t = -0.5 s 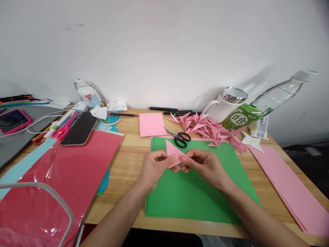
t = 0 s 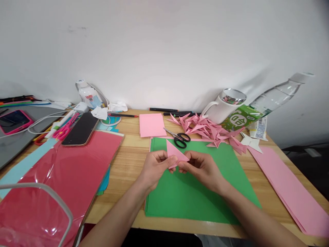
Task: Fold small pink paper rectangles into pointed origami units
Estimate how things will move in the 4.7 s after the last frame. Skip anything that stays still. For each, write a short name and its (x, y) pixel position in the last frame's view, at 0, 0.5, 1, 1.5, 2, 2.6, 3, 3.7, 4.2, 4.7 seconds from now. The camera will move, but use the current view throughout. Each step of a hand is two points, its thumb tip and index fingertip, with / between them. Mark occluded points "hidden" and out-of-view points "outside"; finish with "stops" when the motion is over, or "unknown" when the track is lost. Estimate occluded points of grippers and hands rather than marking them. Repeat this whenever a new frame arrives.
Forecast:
folded pink paper triangle: (175, 154) (173, 153) (175, 155) (177, 154) (174, 151) (173, 152) (169, 154) (169, 161) (171, 163) (170, 164)
left hand: (181, 158)/(175, 165) (178, 157)/(171, 166) (180, 156)/(173, 167) (181, 156)/(175, 167) (178, 153)/(175, 162) (179, 154)/(175, 159) (176, 157)/(173, 156) (171, 159)/(168, 154) (172, 161)/(169, 157) (171, 162)/(169, 158)
right hand: (178, 164)/(180, 168) (180, 163)/(181, 164) (174, 171)/(175, 157) (174, 167)/(175, 160) (180, 157)/(182, 160) (180, 158)/(180, 159) (178, 159)/(178, 161) (180, 162)/(178, 161) (180, 166)/(179, 162) (181, 165)/(181, 166)

